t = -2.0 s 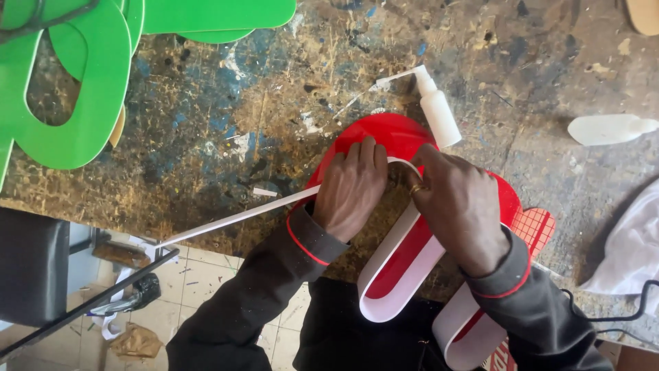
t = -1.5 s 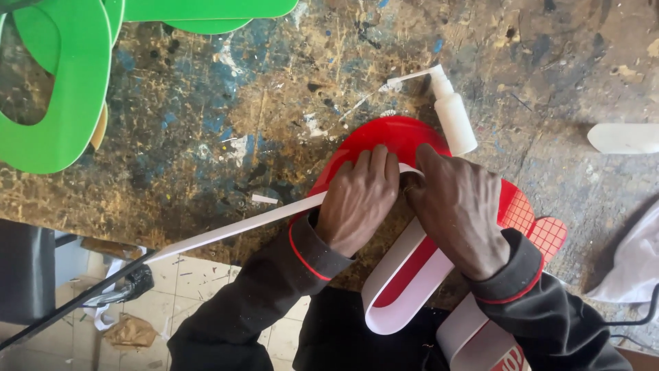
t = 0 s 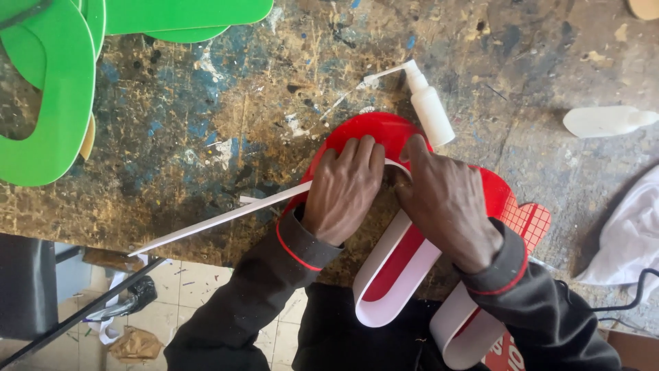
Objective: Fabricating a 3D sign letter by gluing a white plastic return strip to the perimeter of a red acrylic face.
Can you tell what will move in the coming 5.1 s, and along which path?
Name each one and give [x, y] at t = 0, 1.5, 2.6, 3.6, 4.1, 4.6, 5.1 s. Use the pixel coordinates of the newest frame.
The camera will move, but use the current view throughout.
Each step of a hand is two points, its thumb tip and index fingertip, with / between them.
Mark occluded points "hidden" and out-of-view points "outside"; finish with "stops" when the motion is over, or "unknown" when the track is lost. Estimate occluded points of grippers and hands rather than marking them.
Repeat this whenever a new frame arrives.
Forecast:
white plastic return strip: [389, 237] [376, 216] [397, 201] [396, 204] [388, 211] [378, 216] [368, 217]
translucent glue squeeze bottle: [603, 122] [603, 122] [467, 194] [463, 204] [460, 214] [573, 111] [561, 98]
left hand: [365, 164]/[370, 160] [394, 151]/[400, 150] [407, 150]/[398, 154] [406, 150]/[398, 155] [398, 152]/[393, 155] [401, 150]/[397, 149] [399, 153]/[401, 149]
right hand: [405, 185]/[411, 161] [615, 166]/outside [470, 180]/[471, 173] [471, 189]/[475, 177] [470, 199]/[469, 190] [579, 113]/[633, 103] [427, 125]/[455, 90]

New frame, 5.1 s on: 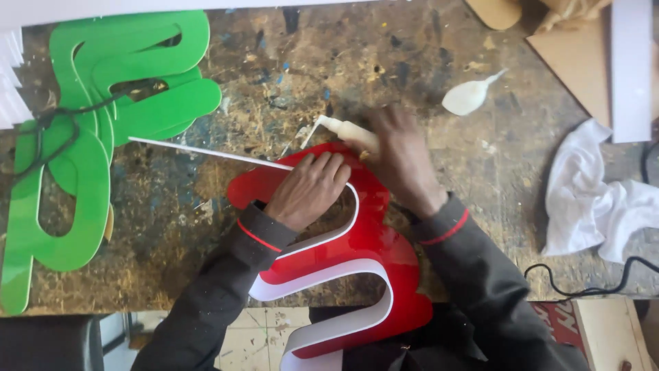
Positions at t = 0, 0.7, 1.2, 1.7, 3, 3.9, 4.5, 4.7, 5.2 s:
white long-nozzle spray bottle: [355, 135] [422, 207] [428, 201] [473, 146] [486, 155] stops
left hand: [340, 176]/[342, 173] [339, 177]/[341, 174] [338, 179]/[342, 173] [342, 175]/[339, 173] [316, 165]/[311, 165] [306, 169]/[308, 191] stops
right hand: [351, 149]/[363, 118] [403, 202]/[411, 214] [417, 188]/[420, 211] [450, 152]/[491, 134] [360, 190]/[373, 200] [357, 184]/[368, 201] [354, 183]/[366, 202] [355, 185]/[364, 201] [362, 189]/[364, 201]

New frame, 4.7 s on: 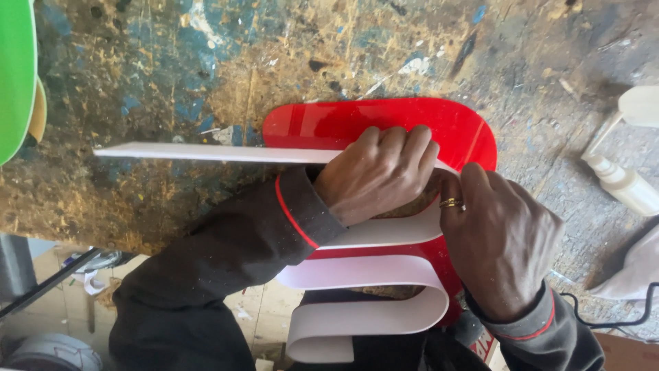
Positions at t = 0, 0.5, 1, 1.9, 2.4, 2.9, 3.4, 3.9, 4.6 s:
red acrylic letter face: [424, 249] [424, 249] [424, 249] [391, 250] [385, 243] [373, 250] [391, 242] stops
white plastic return strip: [396, 232] [404, 232] [408, 233] [413, 242] [441, 255] [455, 261] [447, 257] [496, 262] [503, 264]
translucent glue squeeze bottle: [640, 105] [640, 105] [640, 105] [640, 105] [640, 105] [640, 105] outside [558, 283] [530, 249]
left hand: [418, 139]/[399, 169] [426, 140]/[406, 166] [424, 145]/[412, 149] [453, 185]/[470, 169] [519, 199]/[519, 198] [521, 198]/[494, 205] [495, 195]/[497, 199] [519, 203]/[506, 199] [527, 205]/[505, 206]
right hand: [461, 177]/[474, 209] [468, 186]/[473, 209] [513, 233]/[530, 225] [414, 311]/[415, 302] [397, 313]/[404, 296] [543, 309]/[518, 305] outside [576, 287]/[581, 273] [558, 248]/[551, 231]

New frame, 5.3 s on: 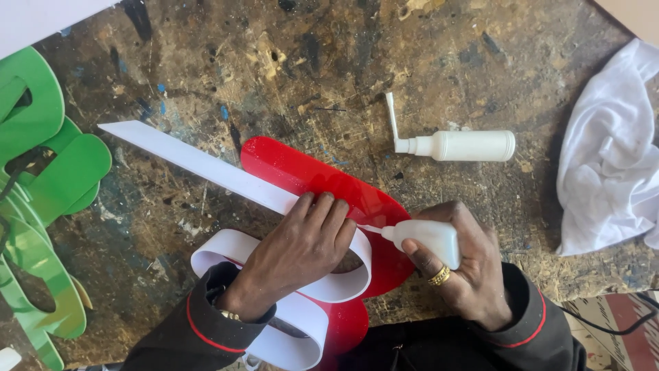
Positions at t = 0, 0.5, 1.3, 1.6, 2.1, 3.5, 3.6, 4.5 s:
translucent glue squeeze bottle: [425, 240] [453, 264] [481, 67] stops
left hand: [341, 217]/[332, 228] [336, 217]/[329, 228] [342, 210]/[339, 219] [348, 221]/[347, 215] [350, 215]/[353, 212] [316, 193]/[302, 213] [315, 192]/[303, 214] [321, 193]/[310, 211]
right hand: [411, 245]/[414, 226] [436, 274]/[446, 251] [441, 201]/[447, 211] [360, 253]/[371, 251] [360, 242]/[374, 257] [350, 242]/[371, 271] [349, 242]/[372, 270] [355, 243]/[372, 263]

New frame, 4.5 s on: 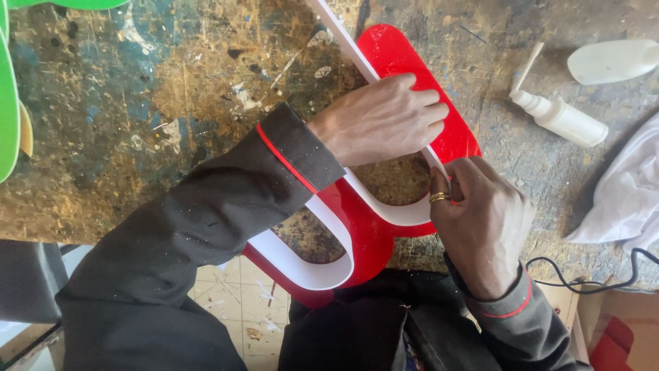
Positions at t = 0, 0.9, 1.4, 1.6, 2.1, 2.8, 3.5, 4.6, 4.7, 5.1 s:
white plastic return strip: [386, 211] [391, 210] [420, 198] [413, 199] [417, 200] [409, 204] [387, 211] [424, 199] [432, 191] [426, 190]
translucent glue squeeze bottle: [612, 62] [614, 140] [510, 198] [485, 179] [476, 168] [498, 187] [573, 169] [624, 69] stops
white long-nozzle spray bottle: [568, 122] [568, 122] [568, 122] [568, 122] [568, 122] [568, 122] [568, 122] [593, 170] [556, 183] [506, 182]
left hand: [419, 118]/[404, 130] [399, 122]/[424, 118] [426, 122]/[420, 122] [427, 124]/[411, 128] [432, 123]/[413, 128] [425, 127]/[414, 126] [408, 122]/[410, 123] [422, 126]/[412, 133] [430, 126]/[411, 136] [440, 125]/[419, 132]
right hand: [440, 175]/[458, 196] [655, 137]/[649, 124] [507, 189]/[516, 170] [495, 163]/[493, 155] [485, 153]/[486, 143] [504, 173]/[502, 169] [628, 174]/[611, 169] outside/[574, 182] [576, 163]/[542, 186] [515, 155]/[532, 194]

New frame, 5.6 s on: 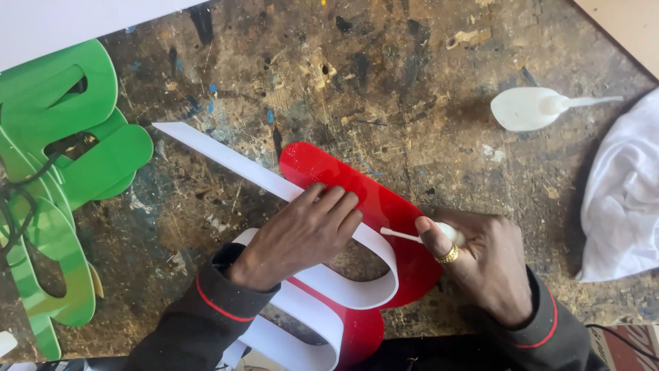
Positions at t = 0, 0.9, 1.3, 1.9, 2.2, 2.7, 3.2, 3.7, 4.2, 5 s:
red acrylic letter face: [404, 263] [404, 263] [338, 293] [341, 298] [343, 294] [341, 299] [326, 295] [324, 294] stops
white plastic return strip: [350, 293] [341, 289] [349, 293] [363, 306] [365, 305] [365, 306] [358, 316] stops
white long-nozzle spray bottle: [445, 235] [482, 146] [461, 149] stops
left hand: [351, 216]/[345, 215] [342, 214]/[347, 205] [350, 209]/[350, 204] [367, 221]/[365, 220] [373, 217]/[363, 221] [378, 220]/[369, 214] [326, 184]/[320, 182] [341, 189]/[328, 195] [340, 188]/[328, 199] [342, 191]/[329, 204]
right hand: [423, 222]/[469, 252] [472, 193]/[515, 167] [377, 262]/[385, 245] [384, 271]/[396, 258] [386, 263]/[406, 266] [380, 257]/[394, 264] [375, 258]/[398, 275] [374, 258]/[398, 271] stops

